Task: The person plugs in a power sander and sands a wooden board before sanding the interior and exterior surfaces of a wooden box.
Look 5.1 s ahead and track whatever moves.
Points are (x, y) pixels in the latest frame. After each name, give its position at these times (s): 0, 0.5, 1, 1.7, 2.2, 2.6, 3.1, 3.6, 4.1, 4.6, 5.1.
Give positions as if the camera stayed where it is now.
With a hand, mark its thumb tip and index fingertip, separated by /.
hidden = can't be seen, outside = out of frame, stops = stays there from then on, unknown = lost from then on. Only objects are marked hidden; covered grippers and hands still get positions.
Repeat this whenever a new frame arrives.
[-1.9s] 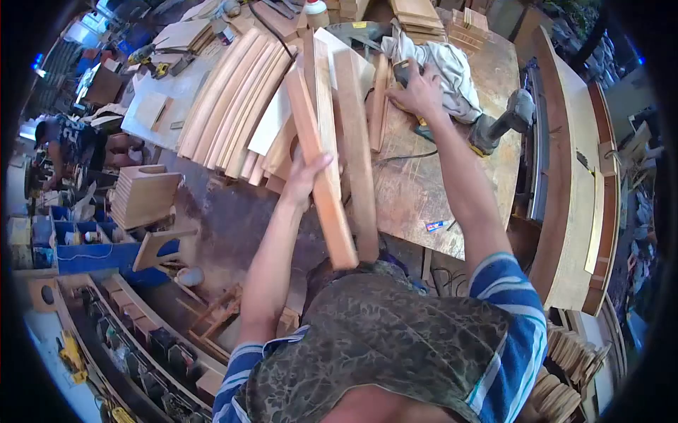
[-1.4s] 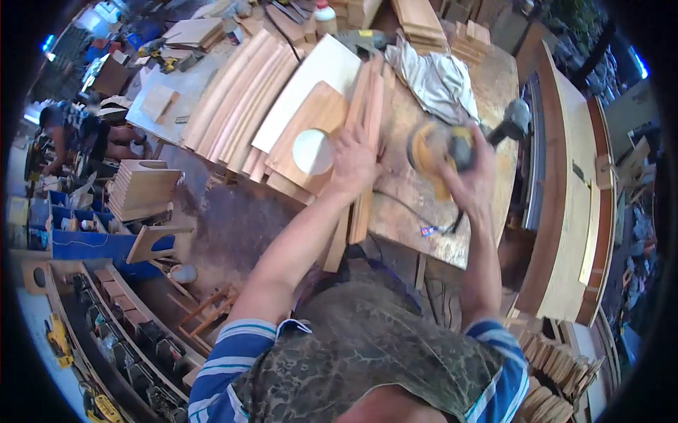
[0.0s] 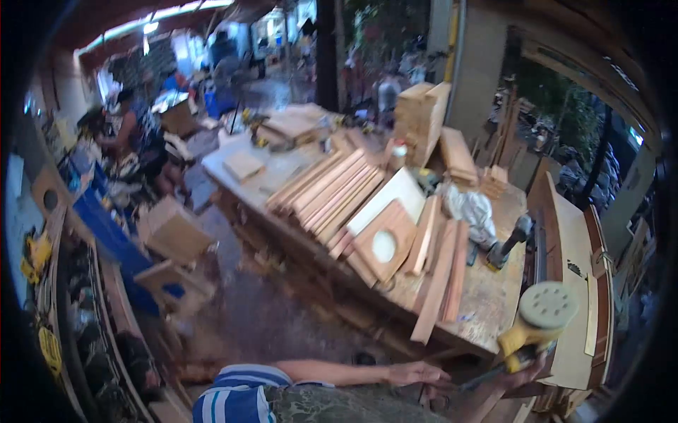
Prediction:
yellow and black orbital sander: (538, 323) (579, 291) (423, 206) (270, 153) (277, 167) stops
black power cord with plug: (471, 383) (312, 337) (228, 241) (204, 191) (211, 207) (236, 198) (264, 213) (277, 180) (357, 168) (403, 155) (408, 146)
left hand: (437, 379)/(446, 383) (212, 323)/(211, 324) (187, 265)/(183, 258) (170, 192)/(170, 182) (185, 182)/(188, 179) (206, 179)/(210, 175) (198, 172)/(195, 174) (218, 199)/(220, 193) (251, 195)/(257, 177) (256, 188)/(257, 176) (253, 197)/(253, 190)
right hand: (538, 360)/(544, 340) (579, 332)/(579, 313) (441, 260)/(431, 241) (262, 150)/(280, 140) (267, 159)/(279, 148) (222, 171)/(226, 174) (270, 206)/(275, 210) (262, 117)/(266, 118) (370, 2)/(385, 3) outside outside

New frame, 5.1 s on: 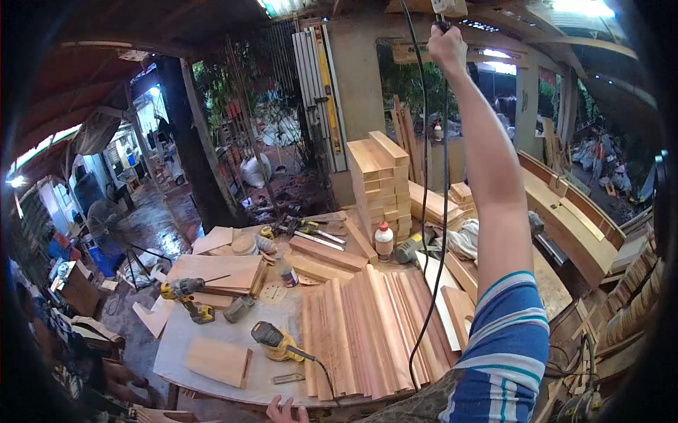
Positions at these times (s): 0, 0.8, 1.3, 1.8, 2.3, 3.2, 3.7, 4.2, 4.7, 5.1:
yellow and black orbital sander: (273, 342) (273, 342) (273, 342) (273, 342) (273, 342) (273, 342) (271, 343) (266, 351) (251, 345) (202, 323)
black power cord with plug: (444, 233) (414, 222) (414, 225) (411, 222) (404, 221) (369, 379) stops
flat wooden box: (218, 362) (218, 362) (218, 362) (218, 362) (218, 362) (218, 362) (221, 356) (212, 367) (212, 373) (190, 349)
left hand: (301, 406)/(289, 397) (288, 414)/(275, 408) (286, 416)/(276, 409) (283, 420)/(275, 413) (291, 420)/(284, 412) (216, 398)/(200, 368) (210, 376)/(216, 339) (199, 390)/(199, 353) (196, 391)/(196, 361) (175, 360)/(171, 341)
right hand: (434, 26)/(448, 32) outside/(406, 2) outside outside outside (259, 340)/(241, 316) (267, 347)/(260, 322) (259, 358)/(258, 330) (249, 351)/(241, 322) (199, 323)/(189, 289)

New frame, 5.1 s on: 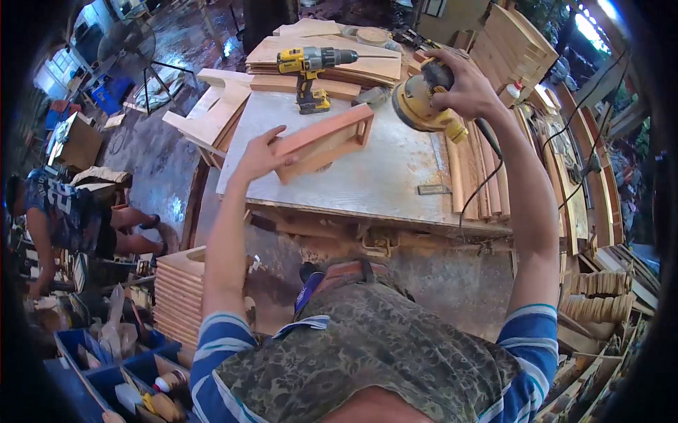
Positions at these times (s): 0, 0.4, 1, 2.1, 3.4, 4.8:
yellow and black orbital sander: (427, 98) (358, 110) (322, 130) (361, 143) (349, 146) (333, 151)
flat wooden box: (323, 142) (326, 150) (312, 162) (332, 164) (339, 179) (346, 188)
left hand: (297, 160)/(285, 132) (320, 162)/(312, 143) (323, 168)/(316, 151) (339, 175)/(331, 154) (343, 188)/(337, 171) (350, 195)/(347, 179)
right hand: (438, 97)/(431, 51) (363, 110)/(351, 68) (324, 129)/(312, 91) (359, 141)/(353, 102) (345, 141)/(344, 102) (337, 152)/(328, 112)

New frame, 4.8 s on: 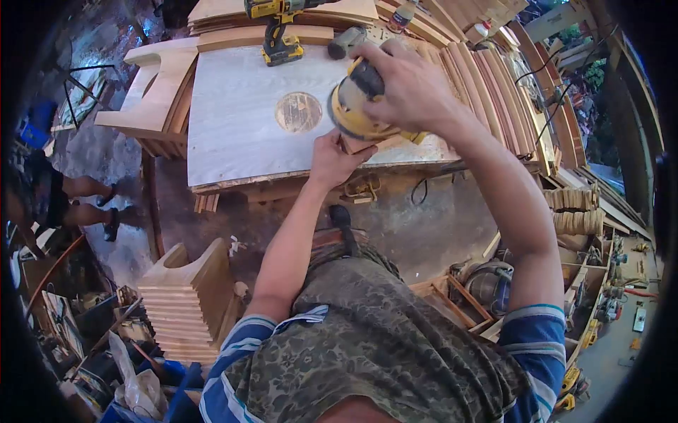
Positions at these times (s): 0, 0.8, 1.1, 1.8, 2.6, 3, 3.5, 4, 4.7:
yellow and black orbital sander: (360, 103) (361, 102) (358, 106) (450, 100) (443, 95) (429, 100) (407, 120) (426, 98) (387, 128)
flat wooden box: (366, 143) (358, 141) (350, 142) (374, 128) (374, 129) (368, 134) (352, 142) (365, 142) (338, 143)
left hand: (373, 150)/(361, 132) (365, 146)/(357, 132) (363, 150)/(351, 126) (353, 151)/(342, 124) (356, 154)/(346, 126) (355, 156)/(346, 126) (363, 156)/(352, 128) (351, 159)/(334, 134) (353, 154)/(341, 126)
right hand: (374, 103)/(359, 55) (368, 102)/(355, 55) (372, 104)/(358, 60) (456, 95)/(459, 57) (448, 89)/(452, 53) (439, 98)/(434, 58) (416, 117)/(405, 74) (433, 95)/(423, 55) (395, 126)/(384, 79)

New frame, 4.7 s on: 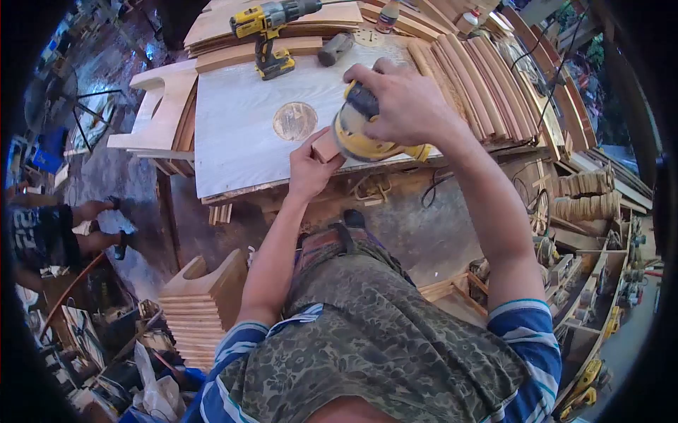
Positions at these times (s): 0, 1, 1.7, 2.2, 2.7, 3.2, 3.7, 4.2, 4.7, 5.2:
yellow and black orbital sander: (366, 125) (379, 118) (354, 133) (341, 127) (421, 81) (414, 93) (395, 79) (365, 107) (360, 97) (368, 97)
flat wooden box: (329, 146) (341, 142) (332, 155) (403, 89) (358, 135) (345, 127) (348, 131) (333, 147) (341, 145) (342, 148)
right hand: (374, 122)/(356, 78) (389, 114)/(370, 72) (366, 130)/(343, 87) (345, 124)/(331, 84) (420, 71)/(419, 37) (417, 87)/(410, 49) (396, 69)/(389, 31) (371, 105)/(354, 65) (365, 92)/(350, 52) (371, 91)/(361, 50)

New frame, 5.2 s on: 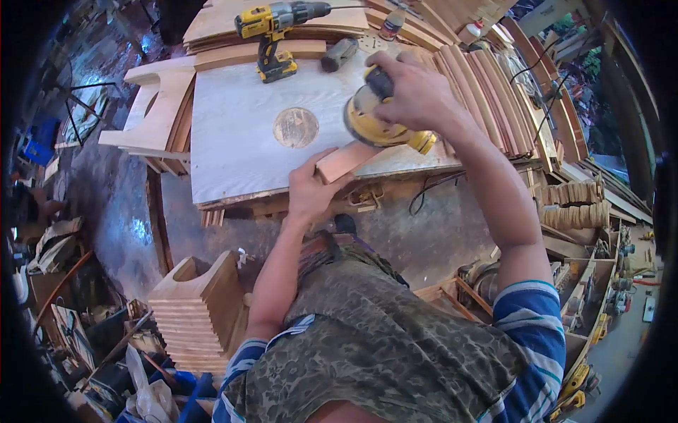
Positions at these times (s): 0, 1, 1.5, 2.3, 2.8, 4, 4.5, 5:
yellow and black orbital sander: (378, 112) (525, 91) (443, 71) (409, 78) (419, 78) (418, 91) (385, 96) (452, 83)
flat wooden box: (347, 161) (395, 107) (389, 121) (389, 129) (395, 131) (381, 129) (377, 128) (388, 119)
left hand: (352, 174)/(336, 149) (375, 118)/(363, 98) (390, 125)/(381, 108) (389, 124)/(377, 107) (385, 129)/(371, 107) (387, 124)/(365, 109) (377, 124)/(365, 111) (373, 118)/(358, 107)
right hand: (382, 107)/(374, 63) (535, 94)/(533, 52) (461, 73)/(433, 3) (428, 81)/(401, 17) (437, 78)/(415, 18) (441, 93)/(425, 29) (411, 96)/(391, 24) (459, 76)/(452, 22)

